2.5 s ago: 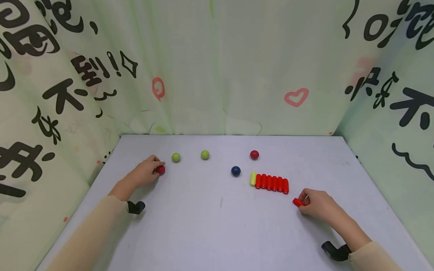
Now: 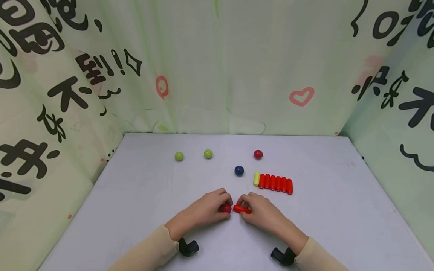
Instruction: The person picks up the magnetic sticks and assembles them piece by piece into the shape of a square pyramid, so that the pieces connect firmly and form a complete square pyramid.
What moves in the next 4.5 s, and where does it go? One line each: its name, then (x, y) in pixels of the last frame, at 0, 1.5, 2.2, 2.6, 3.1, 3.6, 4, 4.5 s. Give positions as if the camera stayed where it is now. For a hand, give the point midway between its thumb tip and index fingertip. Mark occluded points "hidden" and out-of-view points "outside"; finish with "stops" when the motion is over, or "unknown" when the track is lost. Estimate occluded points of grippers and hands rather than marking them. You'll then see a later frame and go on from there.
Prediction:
red magnetic ball: (227, 209) (221, 205) (221, 205) (221, 205) (219, 203) (219, 203) (219, 198) (219, 193)
red magnetic stick: (242, 210) (235, 207) (235, 207) (234, 206) (232, 205) (232, 204) (229, 204) (225, 203)
blue magnetic ball: (239, 171) (239, 171) (245, 182) (251, 195) (249, 204) (247, 204) (241, 212) (233, 213)
left hand: (237, 209) (232, 208) (233, 208) (232, 207) (231, 206) (231, 205) (228, 198) (233, 199)
right hand: (245, 209) (242, 169) (245, 181) (250, 195) (247, 204) (245, 202) (254, 190) (255, 188)

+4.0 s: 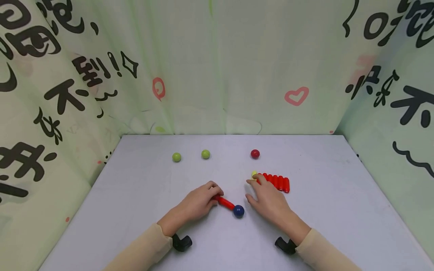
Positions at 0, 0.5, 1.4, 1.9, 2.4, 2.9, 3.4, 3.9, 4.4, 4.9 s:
red magnetic ball: (216, 197) (217, 193) (217, 185) (220, 182) (220, 181) (220, 181) (219, 180) (219, 180) (214, 180) (216, 178)
red magnetic stick: (227, 203) (223, 202) (222, 201) (221, 196) (221, 196) (221, 195) (220, 195) (220, 195) (217, 194) (216, 189)
blue magnetic ball: (239, 211) (231, 212) (224, 209) (222, 206) (222, 205) (222, 205) (221, 204) (221, 204) (219, 204) (215, 202)
yellow-green magnetic stick: (254, 175) (252, 176) (246, 187) (244, 196) (237, 204) (233, 207) (233, 205) (233, 207) (233, 204) (229, 205)
red magnetic ball: (255, 154) (255, 154) (255, 154) (255, 154) (255, 154) (255, 154) (255, 154) (255, 154) (255, 155) (251, 171)
left hand: (226, 198) (231, 198) (232, 206) (230, 201) stops
right hand: (252, 189) (252, 187) (249, 187) (244, 197) (238, 204) (234, 206) (234, 204) (250, 170) (262, 156) (255, 170)

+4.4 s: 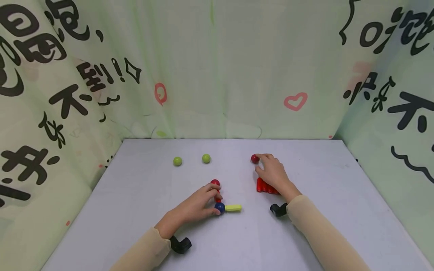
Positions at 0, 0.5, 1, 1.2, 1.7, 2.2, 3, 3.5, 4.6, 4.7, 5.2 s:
red magnetic ball: (215, 184) (216, 181) (216, 182) (214, 182) (214, 182) (215, 182) (227, 178) (231, 178) (241, 186) (241, 186) (235, 175)
red magnetic stick: (218, 198) (217, 193) (215, 189) (214, 188) (214, 189) (215, 189) (220, 184) (222, 183) (229, 186) (229, 185) (224, 179)
blue magnetic ball: (220, 208) (216, 206) (219, 207) (218, 207) (217, 207) (217, 207) (214, 195) (212, 187) (216, 184) stops
yellow-green magnetic stick: (233, 208) (230, 209) (230, 209) (229, 207) (229, 207) (228, 208) (221, 205) (220, 204) hidden hidden (215, 195)
red magnetic ball: (255, 159) (251, 175) (245, 194) (244, 197) (242, 206) (242, 208) (229, 213) (226, 212) (218, 207) stops
red magnetic stick: (260, 185) (260, 185) (260, 185) (260, 185) (260, 185) (260, 185) (260, 187) (255, 196) (233, 210) stops
right hand: (262, 160) (256, 174) (249, 194) (248, 197) (246, 206) (245, 206) (265, 184) (258, 194) (234, 207) stops

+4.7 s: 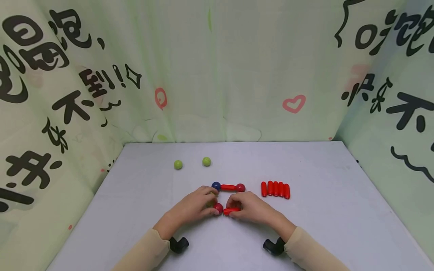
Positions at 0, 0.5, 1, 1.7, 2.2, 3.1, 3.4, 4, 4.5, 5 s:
red magnetic ball: (241, 188) (234, 178) (233, 179) (232, 185) (232, 185) (232, 185) (233, 185) (232, 183) stops
red magnetic stick: (229, 187) (224, 181) (222, 183) stops
blue magnetic ball: (216, 186) (213, 185) (212, 186) hidden hidden (209, 190) (209, 191) (209, 190) (208, 190) (207, 198)
yellow-green magnetic stick: hidden (216, 198) (214, 203) (208, 205) (208, 203) (208, 200) (209, 197) (210, 196) (210, 196) (212, 208)
red magnetic ball: (218, 209) (218, 210) (215, 213) (207, 214) (208, 214) (206, 216) (207, 216) (211, 216) stops
red magnetic stick: (231, 211) (230, 211) (228, 213) (220, 219) (220, 218) (220, 219) (220, 219) (224, 216) stops
green magnetic ball: (207, 162) (207, 162) (207, 162) (207, 162) (207, 162) (241, 179) (248, 194) (240, 209) stops
left hand: (223, 207) (222, 207) (225, 210) (222, 214) (227, 212) (222, 218) (223, 217) (226, 215) (228, 213) (229, 186)
right hand: (233, 210) (233, 209) (232, 210) (232, 170) (216, 162) (242, 180) (249, 194) (242, 210) (241, 206) (264, 189)

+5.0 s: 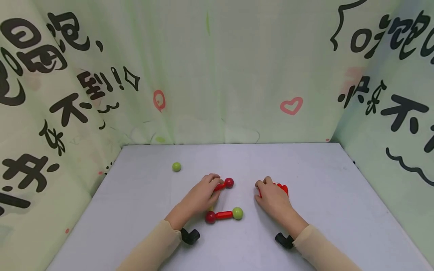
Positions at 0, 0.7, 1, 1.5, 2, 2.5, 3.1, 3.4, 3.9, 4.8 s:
red magnetic ball: (229, 183) (219, 192) (217, 194) (217, 196) (217, 197) (215, 198) (213, 205) (212, 209) (209, 214) (213, 216)
red magnetic stick: (220, 187) hidden hidden hidden (212, 212) (214, 214) (214, 218) (216, 218) (223, 216) (226, 216)
blue magnetic ball: (206, 200) (204, 211) (203, 217) (205, 219) (206, 222) (213, 225) (215, 229) (222, 229) (237, 219) (240, 216)
yellow-green magnetic stick: (211, 209) (210, 223) (210, 226) (215, 228) (220, 227) (227, 227) (230, 228) (234, 223) (240, 206) (240, 202)
red magnetic ball: (210, 218) (218, 236) (219, 238) (227, 238) (234, 232) (241, 229) (244, 227) (246, 216) (242, 194) (239, 190)
red magnetic stick: (224, 215) (230, 227) (231, 229) (235, 226) (238, 220) (241, 214) (241, 212) (238, 205) (230, 192) (227, 190)
green magnetic ball: (237, 213) (241, 219) (243, 222) (242, 215) (241, 208) (240, 201) (238, 199) (231, 193) (218, 188) (215, 190)
red magnetic stick: (260, 193) (236, 197) (233, 204) (231, 206) (228, 201) (228, 200) (230, 200) (224, 197) (215, 196) (214, 201)
red magnetic stick: (269, 188) (269, 188) (269, 188) (269, 188) (269, 188) (269, 188) (264, 189) (262, 189) (252, 184) (241, 181)
left hand: (227, 188) (225, 190) (225, 192) (225, 194) (224, 196) (227, 193) (235, 197) (231, 193) (223, 189) (223, 190)
right hand: (262, 190) (241, 196) (237, 204) (240, 207) (237, 203) (242, 191) (269, 186) (266, 188) (255, 184) (247, 179)

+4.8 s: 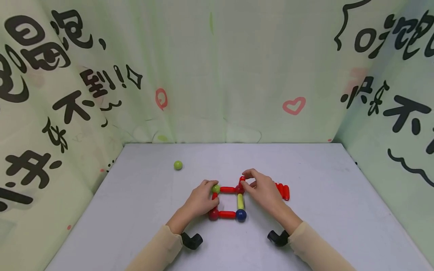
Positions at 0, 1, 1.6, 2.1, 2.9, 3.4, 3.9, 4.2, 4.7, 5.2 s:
red magnetic ball: (214, 215) (221, 231) (234, 234) (245, 228) (251, 226) (253, 224) (254, 201) (251, 195) (251, 191) (251, 191)
red magnetic stick: (227, 215) (234, 224) (241, 221) (247, 213) (247, 212) (248, 210) (243, 193) (240, 189) stops
blue magnetic ball: (241, 215) (246, 218) (247, 209) (248, 201) (244, 199) (244, 197) (233, 186) (228, 185) (226, 188) (226, 188)
yellow-green magnetic stick: (241, 202) (240, 205) (235, 202) (235, 198) (232, 200) (231, 200) (226, 193) (223, 194) (224, 198) (224, 198)
red magnetic ball: (240, 189) (234, 195) (224, 195) (223, 196) (219, 200) (218, 202) (217, 203) (217, 205) (222, 212) (222, 212)
red magnetic stick: (228, 190) (226, 198) (220, 202) (219, 209) (220, 213) (221, 215) (227, 211) (230, 210) (236, 215) (236, 215)
green magnetic ball: (216, 189) hidden (210, 218) (216, 220) (221, 228) (225, 230) (238, 221) (242, 217) (250, 216) (250, 216)
red magnetic stick: (215, 200) (216, 218) (221, 225) (231, 225) (237, 227) (238, 227) (246, 210) (247, 205) (250, 203) (250, 203)
red magnetic stick: (242, 181) (235, 186) (223, 186) (222, 186) (217, 193) (216, 194) (214, 195) (215, 199) (219, 206) (219, 206)
red magnetic stick: (275, 187) (270, 191) (258, 197) (250, 192) (245, 189) (244, 188) (231, 177) (226, 176) (223, 181) (223, 181)
red magnetic stick: (281, 190) (281, 190) (281, 190) (281, 190) (280, 187) (275, 189) (265, 188) (258, 183) (254, 184) (253, 184)
left hand: (225, 190) (232, 192) (228, 196) (227, 194) (223, 199) (226, 202) (225, 202) (226, 204) (223, 208) (224, 195)
right hand: (248, 179) (272, 189) (259, 192) (252, 188) (283, 186) (280, 189) (270, 188) (263, 184) (262, 183) (285, 185)

